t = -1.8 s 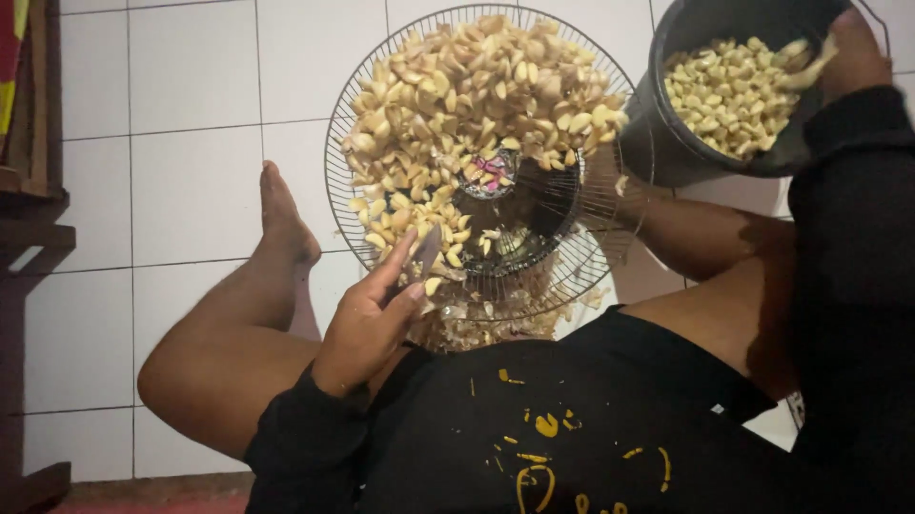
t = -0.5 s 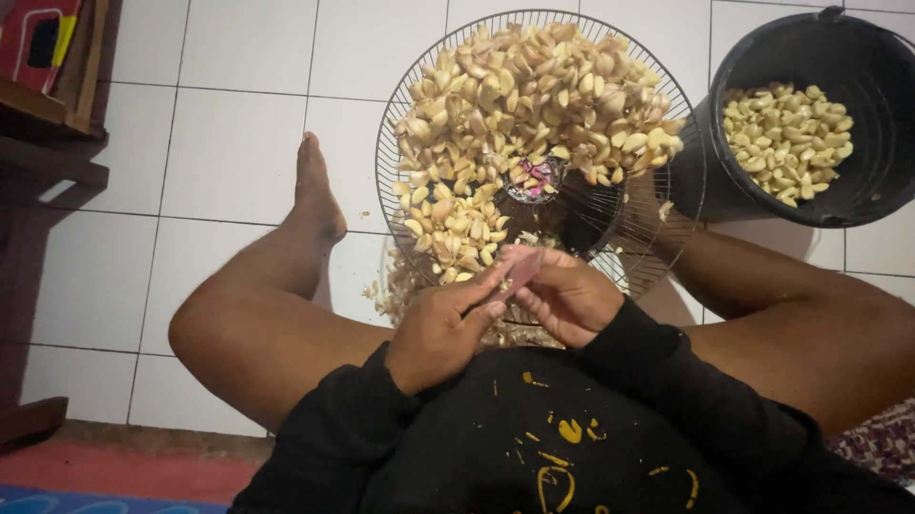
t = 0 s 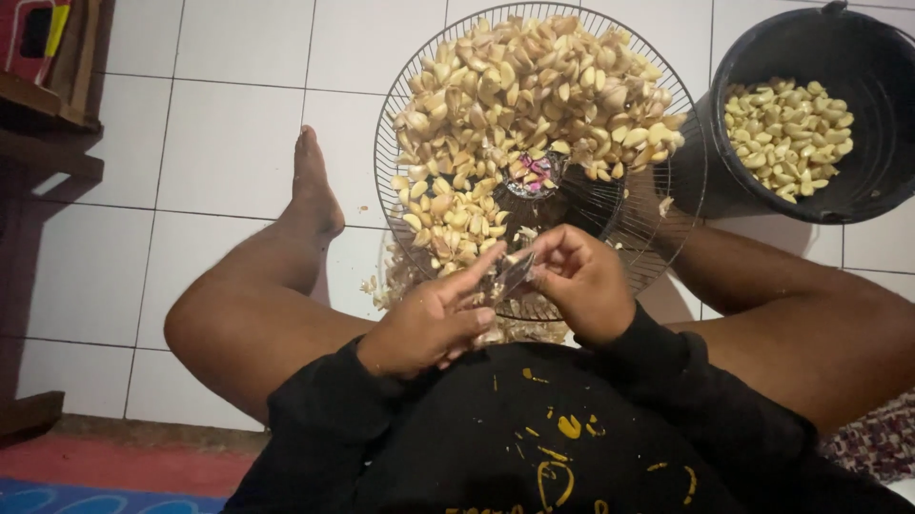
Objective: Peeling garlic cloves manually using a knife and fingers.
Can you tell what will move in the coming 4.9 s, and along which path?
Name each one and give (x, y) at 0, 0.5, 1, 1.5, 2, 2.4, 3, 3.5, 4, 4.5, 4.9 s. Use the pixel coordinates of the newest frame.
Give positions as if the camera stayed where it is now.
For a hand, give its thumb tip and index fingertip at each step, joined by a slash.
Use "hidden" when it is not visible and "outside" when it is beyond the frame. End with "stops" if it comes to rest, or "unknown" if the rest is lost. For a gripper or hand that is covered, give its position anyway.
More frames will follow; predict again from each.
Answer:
small knife: (508, 278) (474, 269) (430, 267) (486, 282) (493, 260) (506, 283) (475, 256) (464, 327) (469, 317) (517, 296) (504, 272)
garlic clove: hidden hidden hidden (506, 236) (505, 261) (506, 263) (537, 257) hidden hidden hidden hidden
garlic clove: hidden hidden hidden hidden hidden hidden hidden hidden (528, 238) (522, 273) (517, 273)
left hand: (487, 315)/(495, 251) (459, 288)/(471, 229) (448, 308)/(437, 284) (478, 306)/(468, 230) (474, 294)/(484, 242) (483, 320)/(480, 235) (456, 295)/(467, 239) (441, 351)/(435, 312) (445, 341)/(446, 264) (494, 327)/(507, 270) (486, 309)/(491, 253)
right hand: (522, 272)/(526, 248) (517, 245)/(521, 236) (479, 234)/(484, 220) (509, 235)/(501, 227) (512, 260)/(493, 241) (513, 287)/(519, 249) (548, 264)/(523, 237) (510, 236)/(506, 218) (539, 232)/(520, 231) (532, 268)/(511, 264) (522, 283)/(506, 254)

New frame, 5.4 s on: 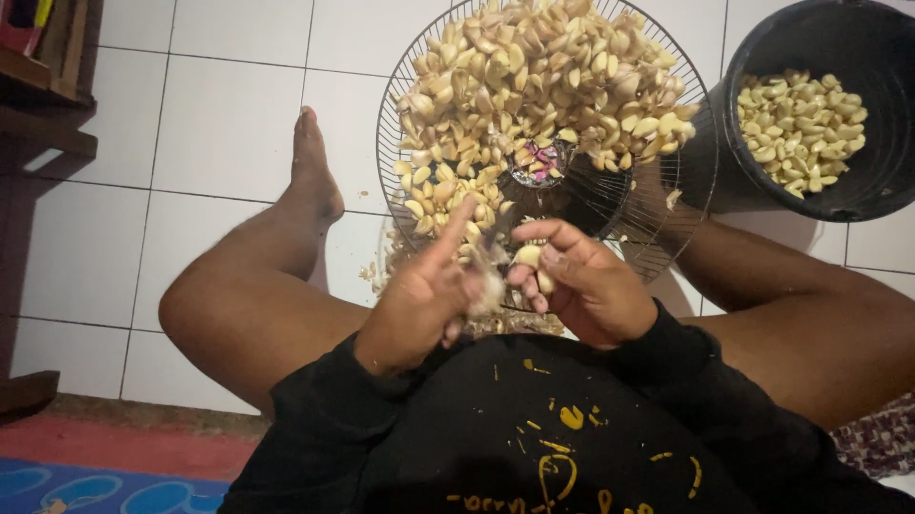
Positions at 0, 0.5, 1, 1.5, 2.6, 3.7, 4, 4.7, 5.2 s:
small knife: (482, 264) (512, 263) (496, 317) (486, 303) (488, 246) (518, 254) (499, 248) (514, 266) (489, 240)
handful of garlic cloves: hidden hidden hidden hidden (520, 240) (515, 276) (512, 274) (543, 246) (543, 249)
left hand: (482, 279)/(472, 204) (496, 299)/(508, 242) (482, 347)/(497, 283) (477, 335)/(469, 260) (479, 275)/(485, 219) (506, 284)/(512, 230) (484, 279)/(496, 234) (497, 305)/(507, 249) (476, 284)/(474, 222)
right hand: (544, 254)/(517, 232) (533, 254)/(523, 240) (578, 193)/(566, 180) (505, 188)/(495, 172) (511, 243)/(495, 225) (517, 253)/(504, 239) (514, 253)/(503, 249) (530, 255)/(508, 239) (510, 270)/(516, 238)

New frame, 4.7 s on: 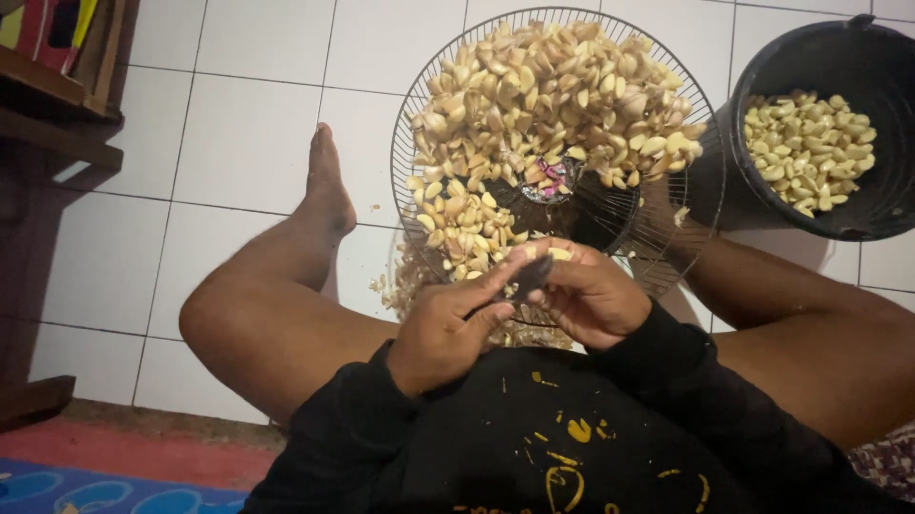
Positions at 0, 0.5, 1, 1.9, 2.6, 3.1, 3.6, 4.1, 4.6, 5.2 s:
small knife: (526, 277) (501, 250) (518, 272) (515, 260) (528, 279) (513, 260) (509, 253) (498, 260) (519, 272) (415, 243)
handful of garlic cloves: (555, 257) (554, 261) (556, 264) (541, 265) (549, 278) (553, 260) (549, 258) (552, 272) (541, 282) (552, 257)
left hand: (509, 315)/(519, 260) (488, 294)/(487, 232) (494, 310)/(510, 260) (495, 300)/(502, 240) (516, 314)/(519, 262) (496, 295)/(505, 247) (492, 294)/(500, 243) (484, 301)/(492, 234) (495, 310)/(508, 257) (447, 276)/(422, 237)
right hand: (541, 266)/(520, 250) (522, 281)/(528, 249) (527, 278)/(535, 253) (534, 259)/(529, 241) (532, 260)/(541, 260) (514, 283)/(533, 237) (537, 251)/(530, 234) (553, 247)/(540, 243) (537, 268)/(532, 252) (556, 263)/(533, 230)

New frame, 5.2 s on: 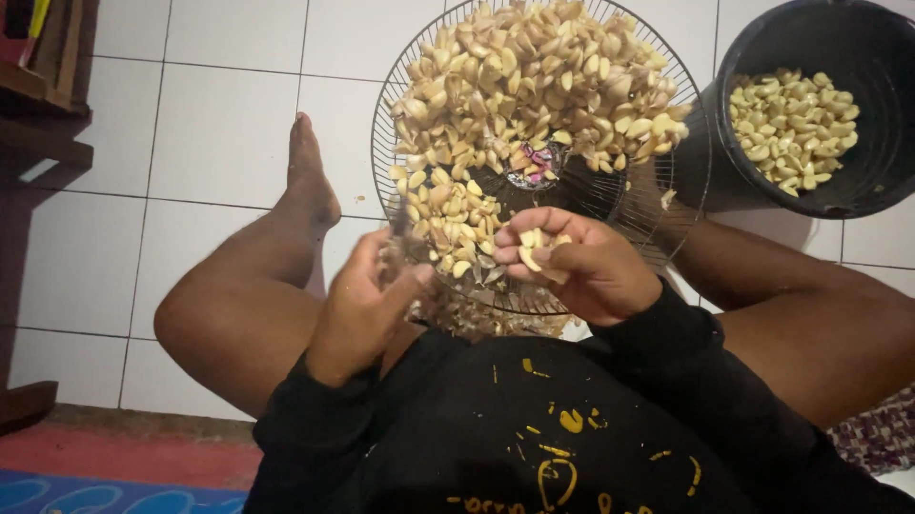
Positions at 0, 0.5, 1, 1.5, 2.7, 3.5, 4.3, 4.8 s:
small knife: (400, 240) (453, 242) (487, 253) (498, 257) (505, 260) (438, 262) (512, 267) (520, 274)
handful of garlic cloves: (539, 250) (544, 256) (536, 261) (520, 296) (525, 260) hidden (541, 285) (544, 287)
left hand: (433, 272)/(407, 234) (449, 270)/(404, 205) (475, 285)/(457, 205) (524, 290)/(498, 281) (487, 297)/(497, 245) (441, 303)/(414, 241) (489, 304)/(503, 248) (503, 318)/(510, 246)
right hand: (543, 256)/(519, 224) (587, 187)/(520, 215) (540, 254)/(514, 229) (556, 207)/(472, 252) (518, 258)/(506, 245) (517, 237)/(516, 229) (541, 254)/(515, 251) (540, 233)/(520, 243)

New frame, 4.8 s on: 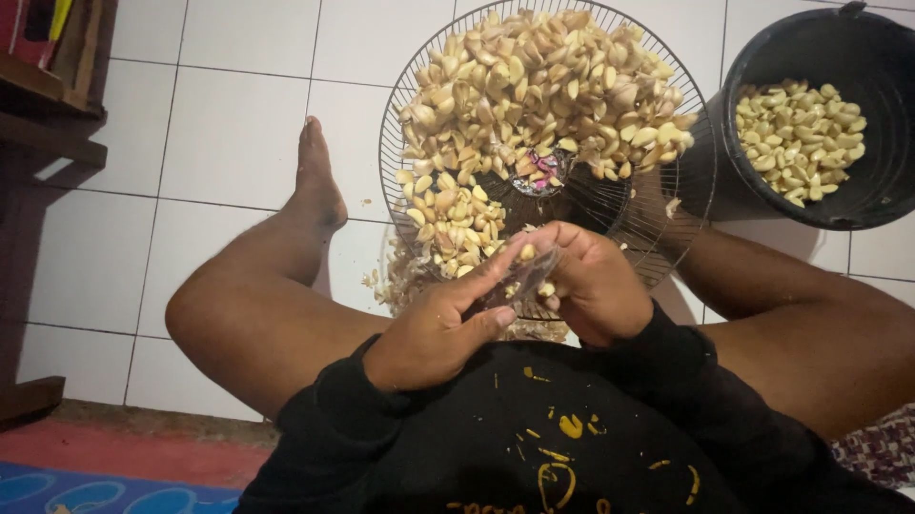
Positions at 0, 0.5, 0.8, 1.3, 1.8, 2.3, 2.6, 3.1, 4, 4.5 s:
small knife: (522, 278) (533, 276) (530, 270) (496, 245) (528, 273) (496, 263) (504, 264) (430, 226) (446, 231) (518, 280)
handful of garlic cloves: (546, 291) (546, 292) (537, 295) (538, 278) (536, 290) (551, 265) (549, 268) (543, 234) (545, 269) (546, 290)
left hand: (505, 322)/(512, 250) (518, 321)/(527, 258) (510, 308)/(524, 252) (490, 292)/(488, 220) (513, 303)/(520, 251) (492, 302)/(489, 225) (490, 305)/(496, 250) (470, 270)/(447, 241) (450, 270)/(438, 216) (504, 318)/(518, 252)
right hand: (542, 238)/(523, 247) (542, 248)/(528, 256) (536, 249)/(519, 253) (531, 268)/(522, 243) (529, 265)/(516, 253) (532, 271)/(533, 249) (529, 272)/(535, 249) (536, 230)/(533, 212) (510, 230)/(514, 225) (535, 246)/(529, 249)

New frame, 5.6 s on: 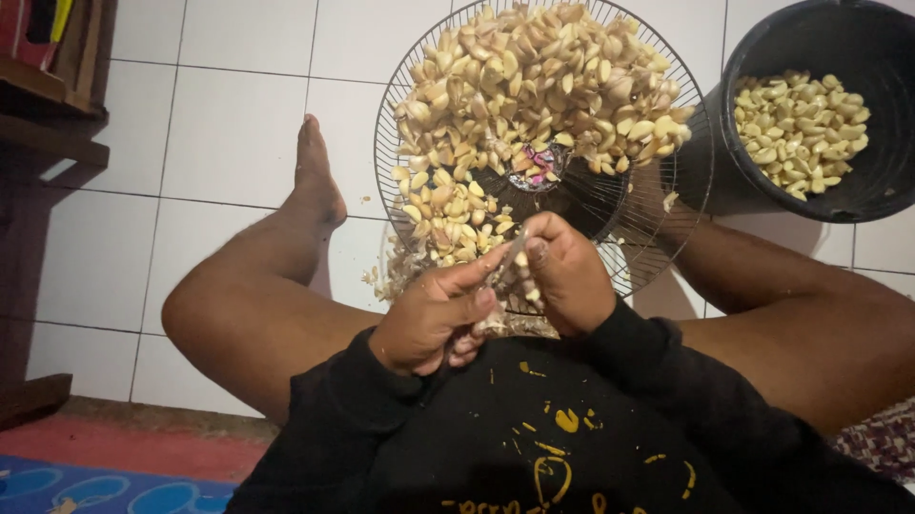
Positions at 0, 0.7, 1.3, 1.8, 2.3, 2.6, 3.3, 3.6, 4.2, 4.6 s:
small knife: (508, 263) (503, 282) (509, 256) (474, 237) (459, 314) (448, 256) (485, 306) (462, 249) (514, 269) (515, 254)
garlic clove: hidden hidden hidden hidden hidden hidden (503, 220) (505, 233) (524, 246) (514, 250)
left hand: (493, 296)/(505, 243) (497, 307)/(478, 214) (497, 291)/(500, 235) (491, 285)/(479, 220) (445, 344)/(438, 315) (456, 306)/(432, 231) (480, 344)/(462, 263) (472, 276)/(439, 205) (505, 309)/(516, 245) (493, 291)/(502, 239)
right hand: (530, 237)/(525, 242) (525, 254)/(516, 240) (521, 253)/(526, 242) (535, 252)/(530, 231) (540, 213)/(536, 209) (499, 252)/(504, 245) (517, 231)/(512, 219) (512, 234)/(513, 228) (529, 252)/(535, 260) (525, 247)/(527, 248)

